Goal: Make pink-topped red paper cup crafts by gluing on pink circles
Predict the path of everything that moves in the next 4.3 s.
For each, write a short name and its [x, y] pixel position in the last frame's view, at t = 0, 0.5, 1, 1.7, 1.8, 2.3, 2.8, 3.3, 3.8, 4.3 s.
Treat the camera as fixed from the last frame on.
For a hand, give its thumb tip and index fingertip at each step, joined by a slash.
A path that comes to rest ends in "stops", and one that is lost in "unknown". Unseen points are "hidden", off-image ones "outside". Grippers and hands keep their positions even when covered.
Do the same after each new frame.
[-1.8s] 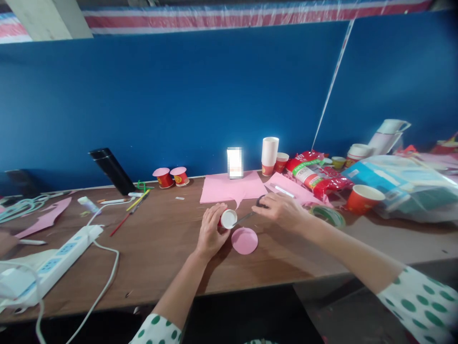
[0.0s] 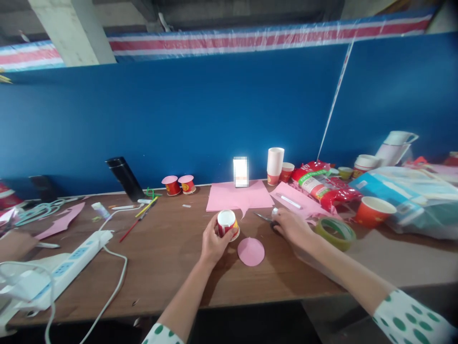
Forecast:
black-handled scissors: [270, 223] [261, 216] [274, 225] stops
left hand: [234, 229]/[223, 213] [236, 231]/[228, 217] stops
right hand: [277, 225]/[276, 225] [262, 218]/[259, 219] [244, 224]/[235, 225] [244, 225]/[233, 227] [244, 226]/[232, 227] [243, 229]/[231, 227] [245, 228]/[234, 225] [245, 227]/[229, 226] [244, 226]/[230, 227] [243, 226]/[233, 228]

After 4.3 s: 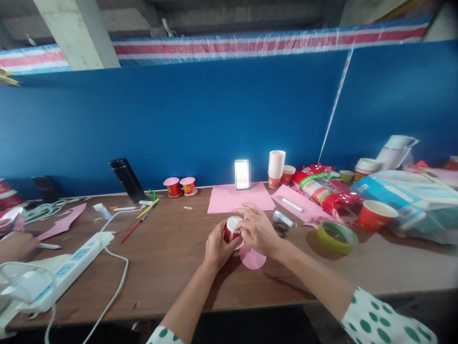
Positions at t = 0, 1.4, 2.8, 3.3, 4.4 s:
right hand: [245, 229]/[235, 231] [249, 233]/[236, 231] [247, 229]/[240, 229] [244, 227]/[242, 228] [248, 227]/[244, 224]

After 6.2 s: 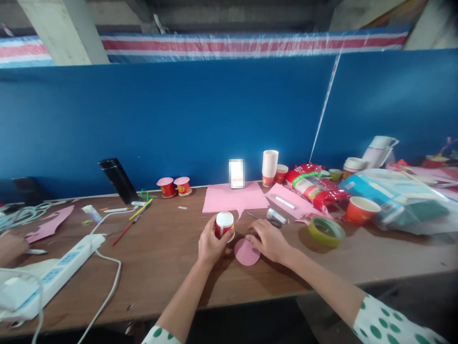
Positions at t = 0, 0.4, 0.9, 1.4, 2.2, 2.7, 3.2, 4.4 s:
red paper cup: [225, 226] [230, 228] [239, 230] stops
pink paper circle: [246, 252] [249, 265] [255, 241] [239, 246] [240, 262] [229, 221] stops
left hand: [230, 231]/[221, 215] [232, 231]/[225, 217] [220, 223]/[207, 210] [237, 244]/[236, 240] [235, 258]/[236, 251] [222, 209]/[219, 211] [223, 212]/[222, 214] [225, 217]/[220, 215]
right hand: [249, 235]/[249, 232] [253, 282]/[243, 252] [254, 247]/[251, 226] [246, 268]/[241, 233] [246, 247]/[244, 246] [234, 208]/[235, 206] [235, 211]/[237, 210] [234, 213]/[236, 212]

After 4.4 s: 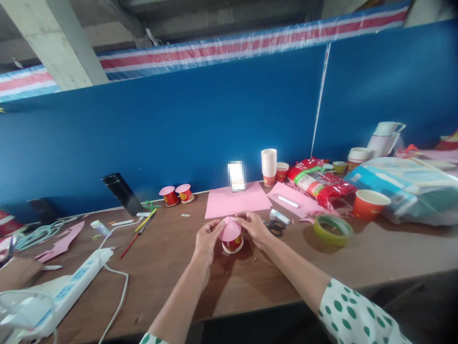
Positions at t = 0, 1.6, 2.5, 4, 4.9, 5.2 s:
left hand: [226, 222]/[221, 221] [229, 229]/[223, 223] [228, 228]/[223, 223] [230, 231]/[222, 222] [225, 232]/[222, 224] [225, 231]/[221, 224]
right hand: [234, 218]/[237, 217] [236, 219]/[239, 215] [235, 228]/[236, 216] [232, 246]/[233, 224] stops

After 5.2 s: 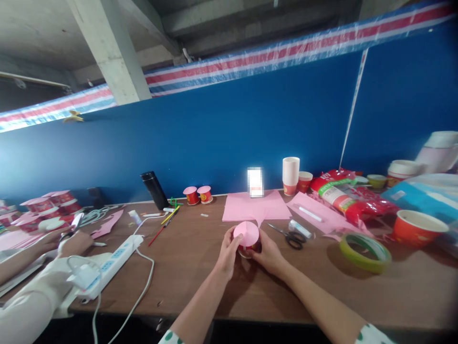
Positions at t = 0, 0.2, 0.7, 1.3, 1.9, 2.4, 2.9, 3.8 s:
red paper cup: [248, 248] [249, 249] [249, 248] [249, 247] [250, 247] [249, 247] [248, 246] [242, 242]
left hand: [242, 235]/[239, 227] [247, 237]/[240, 226] [248, 236]/[241, 226] [250, 234]/[240, 222] [256, 231]/[242, 216] [256, 229]/[241, 214] unknown

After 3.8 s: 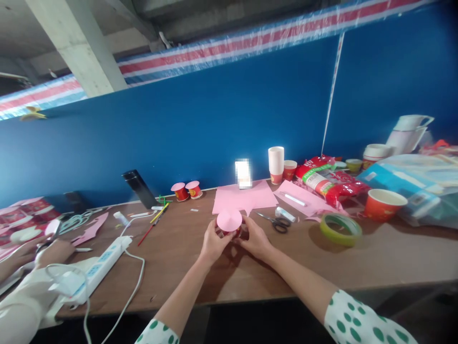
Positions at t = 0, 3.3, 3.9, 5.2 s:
red paper cup: [230, 232] [209, 189] stops
pink paper circle: [229, 220] [207, 182] stops
left hand: [235, 231]/[224, 218] [206, 198]/[207, 194] [208, 204]/[210, 195] [235, 215]/[236, 210]
right hand: [236, 240]/[237, 217] [221, 264]/[229, 265] [220, 266]/[228, 264] [295, 199]/[298, 196]

